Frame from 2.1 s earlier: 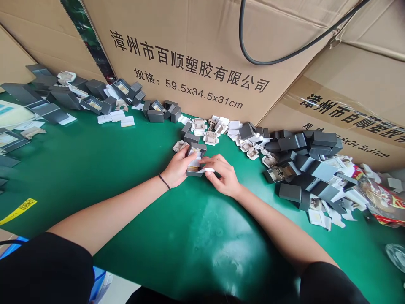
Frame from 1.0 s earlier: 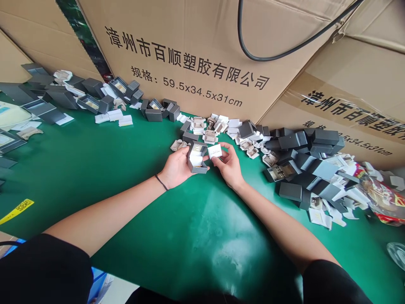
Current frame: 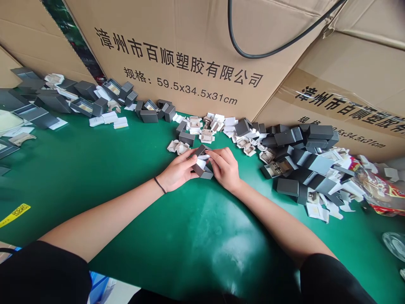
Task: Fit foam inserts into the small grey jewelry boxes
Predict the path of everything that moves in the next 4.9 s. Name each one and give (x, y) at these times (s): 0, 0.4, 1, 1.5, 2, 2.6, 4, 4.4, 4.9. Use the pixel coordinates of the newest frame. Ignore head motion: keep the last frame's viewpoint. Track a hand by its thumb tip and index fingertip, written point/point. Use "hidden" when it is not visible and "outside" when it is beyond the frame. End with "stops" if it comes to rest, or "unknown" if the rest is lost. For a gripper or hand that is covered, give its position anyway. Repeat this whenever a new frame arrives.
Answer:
small grey hinged jewelry box: (202, 163) (204, 164) (201, 160) (200, 163) (198, 161) (199, 165) (197, 161) (197, 160) (194, 164)
flat white lid insert: (203, 158) (204, 158) (199, 152) (201, 156) (200, 155) (201, 158) (197, 153) (199, 154) (194, 159)
white folded foam base insert: (206, 135) (206, 135) (206, 135) (206, 135) (206, 135) (206, 135) (206, 135) (206, 135) (223, 148)
left hand: (198, 156)/(203, 150) (199, 157)/(204, 151) (195, 154)/(198, 152) (198, 157)/(203, 149) (197, 156)/(202, 151) (197, 156)/(203, 147) (193, 151)/(196, 147) (195, 149)/(200, 147) (189, 154)/(202, 150)
right hand: (212, 159)/(204, 152) (211, 159)/(207, 154) (208, 165)/(199, 150) (218, 164)/(207, 150) (222, 160)/(213, 146) (204, 180)/(196, 171) (208, 135)/(207, 132) (209, 138)/(206, 136) (222, 153)/(222, 151)

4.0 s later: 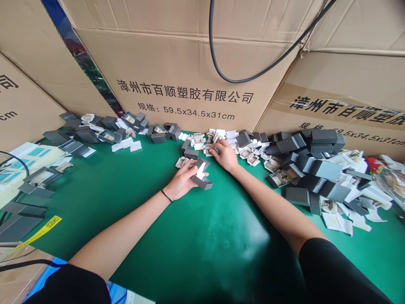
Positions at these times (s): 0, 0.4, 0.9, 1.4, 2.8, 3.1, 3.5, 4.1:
white folded foam base insert: (209, 149) (210, 149) (225, 161) (217, 170) (210, 171) (210, 173) (211, 174) (219, 163)
left hand: (197, 167)/(200, 163) (198, 165)/(203, 162) (193, 170)/(205, 165) (195, 169)/(206, 166) (193, 167)/(206, 163) (193, 169)/(206, 166) (196, 170)/(208, 167) (202, 177)/(203, 160)
right hand: (211, 149)/(210, 146) (213, 152)/(210, 150) (225, 166)/(225, 164) (216, 176)/(215, 167) (214, 178)/(211, 161) (213, 181)/(210, 161) (212, 182)/(210, 165) (219, 171)/(219, 159)

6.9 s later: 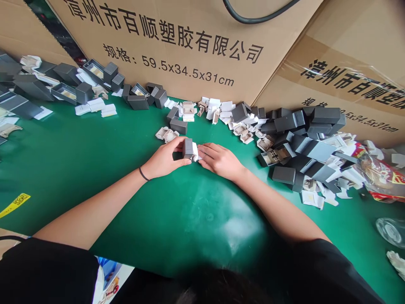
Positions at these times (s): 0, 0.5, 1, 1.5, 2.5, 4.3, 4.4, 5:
small grey hinged jewelry box: (190, 150) (191, 150) (190, 149) (191, 150) (187, 158) (185, 166) stops
white folded foam base insert: (196, 152) (197, 153) (197, 152) (198, 153) (197, 158) (194, 166) (192, 167) (193, 163)
left hand: (192, 162)/(190, 141) (191, 161)/(190, 141) (191, 161)/(190, 140) (191, 163)/(190, 143) (189, 174)/(187, 155) (185, 170)/(183, 170) stops
right hand: (200, 163)/(196, 154) (200, 164)/(200, 165) (204, 159)/(202, 162) (195, 161)/(198, 151) (199, 165)/(196, 155) (193, 170)/(188, 166) (192, 169)/(188, 167) (193, 171)/(191, 169)

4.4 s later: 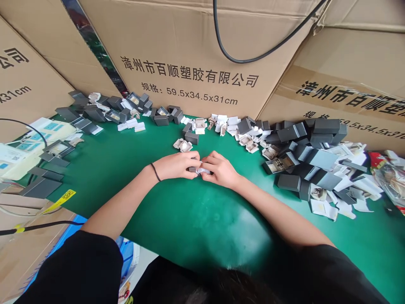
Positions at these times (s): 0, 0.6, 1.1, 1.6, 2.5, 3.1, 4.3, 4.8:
small grey hinged jewelry box: (195, 170) (195, 170) (198, 161) stops
left hand: (196, 173)/(195, 173) (195, 172)/(195, 172) (198, 170)/(203, 158) (198, 170)/(208, 151) (198, 171)/(206, 153) (198, 171)/(204, 154) (196, 170)/(207, 152) (197, 170)/(208, 152)

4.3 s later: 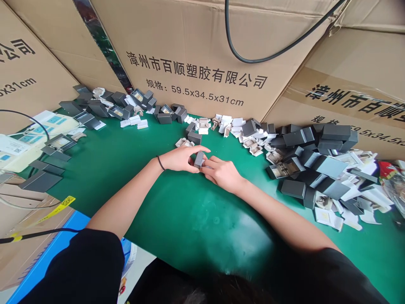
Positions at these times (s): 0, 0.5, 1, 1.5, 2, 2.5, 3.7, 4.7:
small grey hinged jewelry box: (199, 160) (200, 160) (199, 161) (199, 161) (204, 161) (210, 157) (214, 155) (220, 158)
white folded foam base insert: hidden hidden (204, 165) (204, 166) (208, 164) (211, 163) (212, 161) (219, 163)
left hand: (198, 171)/(210, 153) (198, 171)/(211, 153) (198, 171)/(210, 153) (199, 172)/(211, 153) (200, 168)/(208, 144) (205, 153)/(207, 135) (215, 156)/(214, 155) (217, 161)/(213, 160)
right hand: (206, 170)/(204, 173) (205, 170)/(204, 172) (206, 175)/(201, 173) (209, 178)/(201, 172) (216, 160)/(211, 154) (217, 159)/(214, 160) (217, 155)/(217, 156) (224, 151)/(223, 149)

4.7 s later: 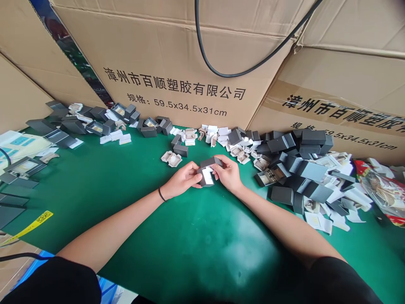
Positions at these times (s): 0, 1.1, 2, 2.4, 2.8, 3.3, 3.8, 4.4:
small grey hinged jewelry box: (208, 171) (203, 172) (204, 184) (200, 172) (299, 141) hidden hidden hidden
left hand: (204, 175)/(200, 175) (200, 170)/(201, 172) (200, 190)/(200, 184) (199, 188)/(194, 168) (302, 162)/(293, 139) (286, 170)/(285, 153) (170, 156)/(171, 146) (176, 155)/(176, 148)
right hand: (211, 164)/(211, 161) (202, 172)/(205, 167) (201, 180)/(203, 181) (200, 188)/(195, 170) (295, 149)/(293, 139) (356, 153)/(337, 157) (209, 163)/(211, 172) (190, 144)/(191, 146)

